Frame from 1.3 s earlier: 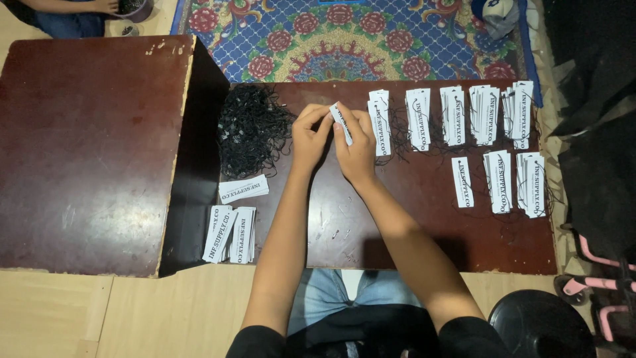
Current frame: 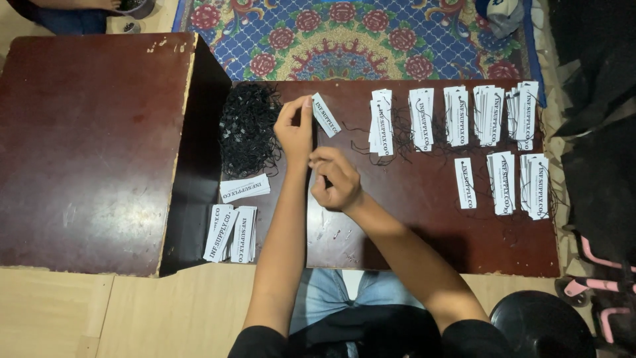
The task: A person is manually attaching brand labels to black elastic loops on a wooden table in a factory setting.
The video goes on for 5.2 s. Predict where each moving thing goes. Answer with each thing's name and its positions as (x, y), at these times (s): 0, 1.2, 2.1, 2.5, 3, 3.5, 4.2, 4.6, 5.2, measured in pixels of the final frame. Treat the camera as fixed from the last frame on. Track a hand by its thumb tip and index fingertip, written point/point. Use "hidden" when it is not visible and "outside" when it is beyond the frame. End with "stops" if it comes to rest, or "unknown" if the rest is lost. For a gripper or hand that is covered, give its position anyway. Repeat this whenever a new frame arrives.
white brand label with black loop: (326, 114) (329, 118) (466, 180) (461, 182) stops
left hand: (309, 100)/(312, 98) (314, 100)/(310, 92) (305, 98)/(313, 99) (264, 101)/(279, 102) (232, 112)/(258, 108) (245, 105)/(272, 107) (306, 105)/(311, 134) (317, 107)/(324, 120) (280, 101)/(286, 99)
right hand: (318, 173)/(319, 177) (331, 135)/(334, 125) (459, 197)/(474, 187) (382, 176)/(384, 166) (299, 144)/(294, 130) (298, 142)/(298, 134) (318, 129)/(313, 124) (323, 119)/(319, 116) (324, 128)/(318, 130)

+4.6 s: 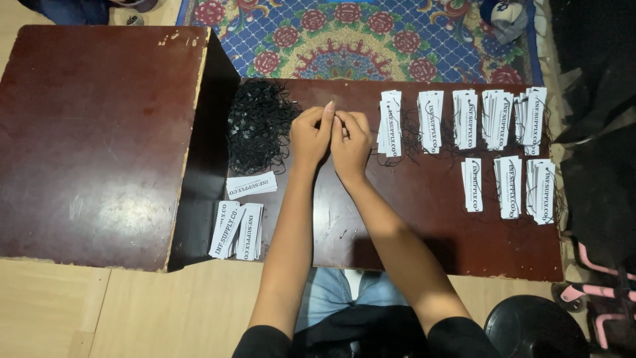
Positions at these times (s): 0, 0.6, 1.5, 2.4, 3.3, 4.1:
black elastic loop: (334, 115) (324, 127) (331, 126) (332, 126) (328, 126) (335, 110)
left hand: (333, 105)/(338, 119) (295, 98)/(300, 96) (281, 98)/(285, 98) (286, 98)/(292, 98) (289, 96)/(295, 97) (337, 106)/(341, 107)
right hand: (338, 118)/(334, 115) (338, 127)/(333, 129) (346, 128)/(340, 131) (346, 127)/(340, 127) (345, 125)/(339, 127) (338, 132)/(330, 123)

